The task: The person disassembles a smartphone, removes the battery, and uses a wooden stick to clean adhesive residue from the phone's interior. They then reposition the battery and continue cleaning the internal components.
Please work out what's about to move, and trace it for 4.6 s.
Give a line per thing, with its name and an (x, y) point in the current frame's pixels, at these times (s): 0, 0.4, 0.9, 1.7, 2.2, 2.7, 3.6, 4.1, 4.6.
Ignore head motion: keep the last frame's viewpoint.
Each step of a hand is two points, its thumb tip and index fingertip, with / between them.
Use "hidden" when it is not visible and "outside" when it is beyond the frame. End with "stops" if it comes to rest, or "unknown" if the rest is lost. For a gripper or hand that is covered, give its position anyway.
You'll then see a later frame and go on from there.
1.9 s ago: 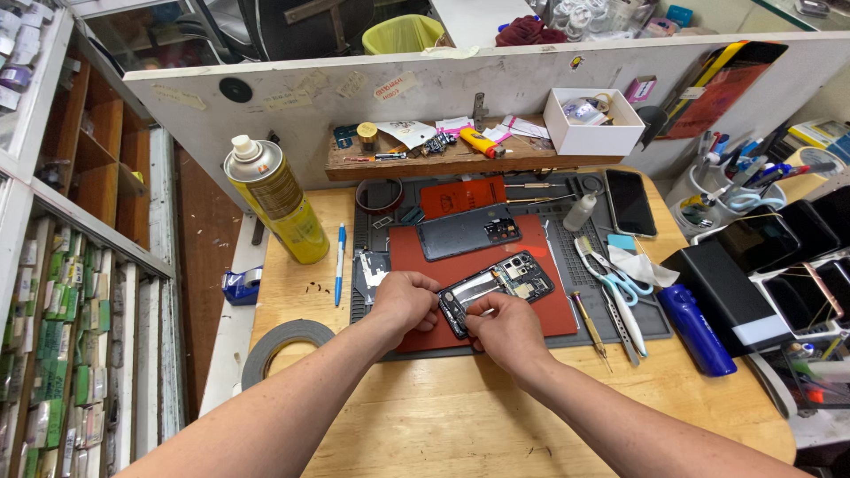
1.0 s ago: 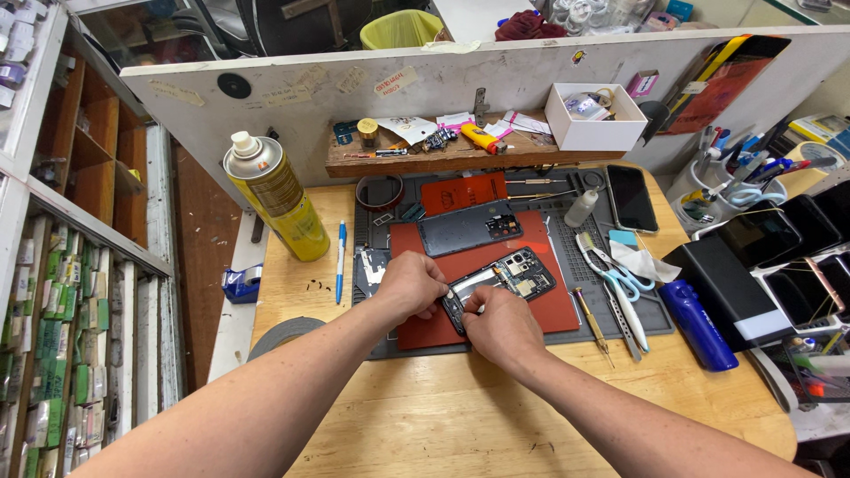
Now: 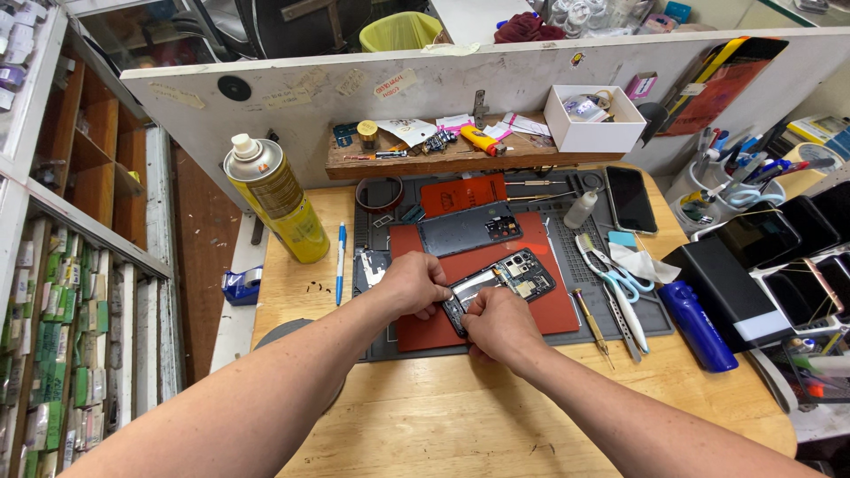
opened smartphone chassis: (497, 289) (498, 288) (501, 280) (502, 269) (502, 269) (498, 268) (496, 266) (498, 265) (503, 265)
left hand: (449, 293)/(441, 290) (450, 295)/(441, 290) (447, 286)/(443, 275) (455, 267)/(444, 267) (452, 268)/(444, 268) (451, 269)/(442, 268) (456, 287)/(436, 262) (461, 300)/(440, 260) (480, 309)/(453, 269)
right hand: (463, 317)/(469, 324) (461, 320)/(471, 324) (464, 307)/(474, 312) (463, 296)/(476, 297) (464, 294)/(476, 297) (462, 293)/(475, 296) (464, 297)/(475, 296) (470, 293)/(474, 293) (533, 286)/(542, 267)

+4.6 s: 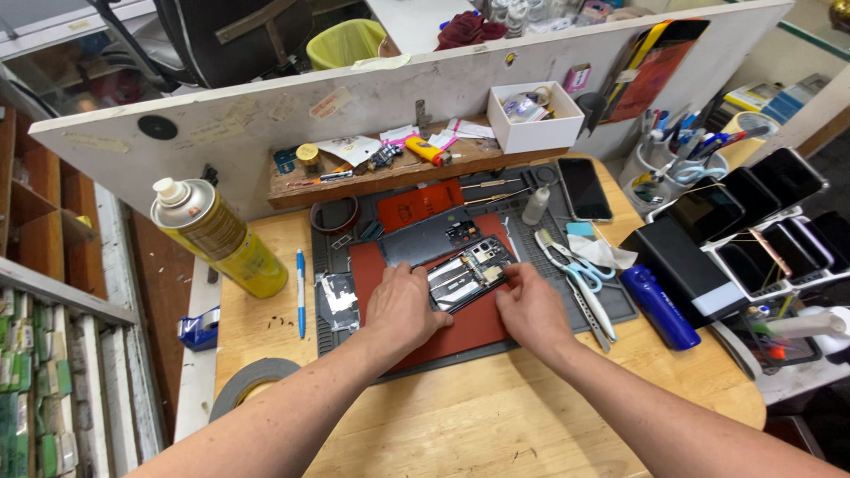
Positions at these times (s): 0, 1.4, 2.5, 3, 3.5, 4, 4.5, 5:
left hand: (450, 323)/(419, 285) (480, 323)/(466, 275) (476, 323)/(470, 276) (469, 319)/(471, 280) (471, 318)/(473, 279) (420, 298)/(408, 265) (336, 283)/(318, 291) (333, 279)/(324, 290)
right hand: (501, 292)/(508, 271) (495, 323)/(490, 292) (496, 326)/(492, 295) (497, 324)/(487, 286) (498, 327)/(489, 284) (493, 327)/(488, 283) stops

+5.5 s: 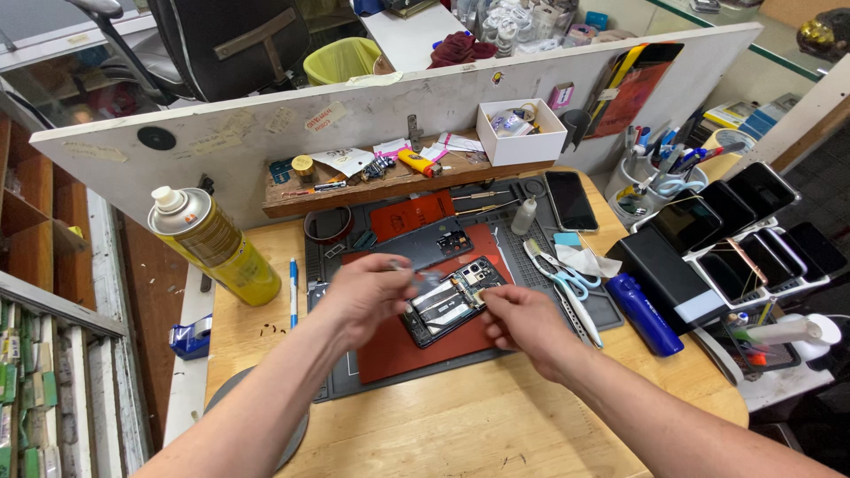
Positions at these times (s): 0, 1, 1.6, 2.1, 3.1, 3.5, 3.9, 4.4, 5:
silver metal shield plate: (422, 283) (465, 296) (474, 283) (466, 289) (471, 297) (470, 289) (473, 286) stops
left hand: (408, 274)/(409, 265) (459, 309)/(455, 296) (463, 305)/(459, 289) (452, 293)/(442, 269) (451, 291)/(455, 282) (452, 293)/(440, 270) (453, 299)/(446, 277) (450, 303)/(445, 278) (449, 309)/(448, 286)
right hand: (488, 298)/(480, 303) (483, 299)/(478, 295) (492, 288)/(489, 285) (484, 293)/(477, 291) (490, 298)/(487, 297) (488, 294)/(489, 296) (492, 293)/(491, 293) stops

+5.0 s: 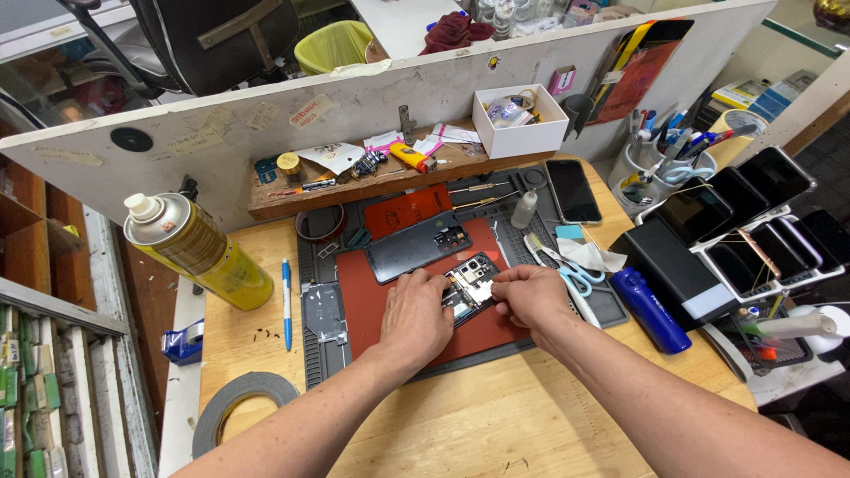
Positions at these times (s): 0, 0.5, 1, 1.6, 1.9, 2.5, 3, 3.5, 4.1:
left hand: (446, 312)/(446, 287) (466, 321)/(460, 293) stops

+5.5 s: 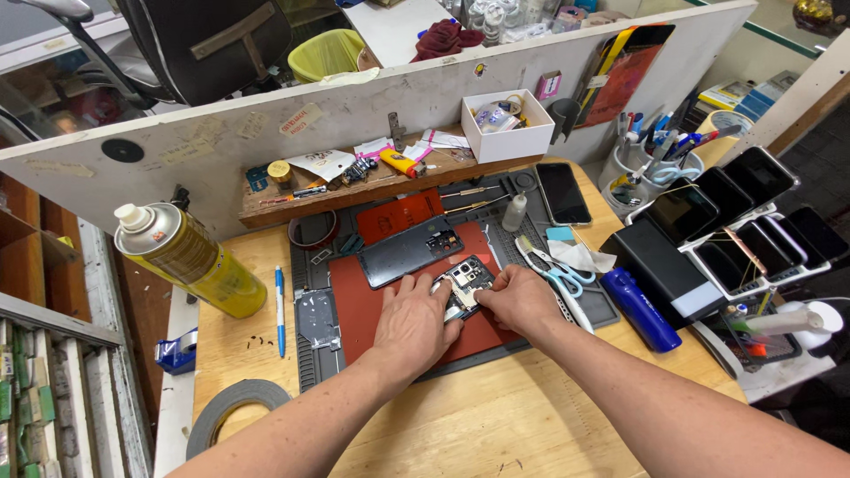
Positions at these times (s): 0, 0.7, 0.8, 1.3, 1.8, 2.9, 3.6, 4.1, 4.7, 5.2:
opened smartphone chassis: (457, 292) (457, 292) (457, 292) (457, 292) (447, 302) stops
left hand: (456, 327)/(444, 288) (456, 326)/(445, 286) (456, 326)/(443, 286) (434, 274)/(430, 268) (444, 273)/(436, 273) (429, 277)/(435, 273) (445, 272)/(436, 270) stops
right hand: (474, 295)/(495, 298) (474, 296)/(496, 298) (474, 295)/(496, 298) (474, 294)/(495, 297) (474, 294)/(496, 297) (465, 301)/(471, 294) stops

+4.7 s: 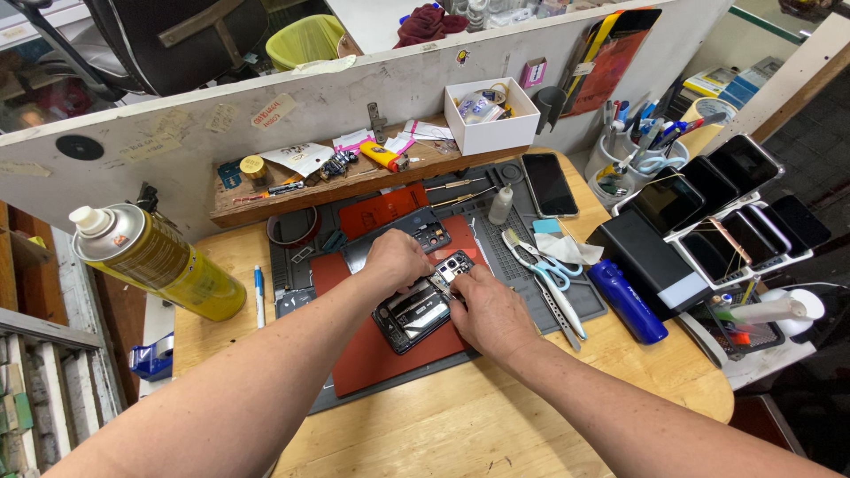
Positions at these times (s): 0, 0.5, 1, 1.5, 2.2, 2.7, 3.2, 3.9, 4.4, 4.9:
opened smartphone chassis: (426, 301) (427, 302) (427, 302) (427, 304) (435, 296) (440, 293) (446, 293) (448, 294) (446, 294) (441, 307)
silver metal shield plate: (441, 283) (441, 283) (441, 283) (440, 285) (441, 286) (452, 290) (458, 290) (457, 290) (458, 294) (451, 289)
left hand: (434, 272)/(424, 271) (433, 272)/(424, 270) (433, 271)/(423, 272) (409, 276)/(423, 266) (415, 292)/(432, 276) (420, 306)/(436, 285) (453, 302)/(439, 282) (456, 302)/(431, 269) (461, 319)/(454, 303) (412, 309)/(404, 296)
right hand: (454, 303)/(457, 296) (454, 304)/(457, 295) (456, 304)/(457, 296) (456, 300)/(458, 292) (454, 300)/(458, 291) (469, 295)/(480, 284) (471, 294)/(484, 277) (469, 295)/(484, 276) stops

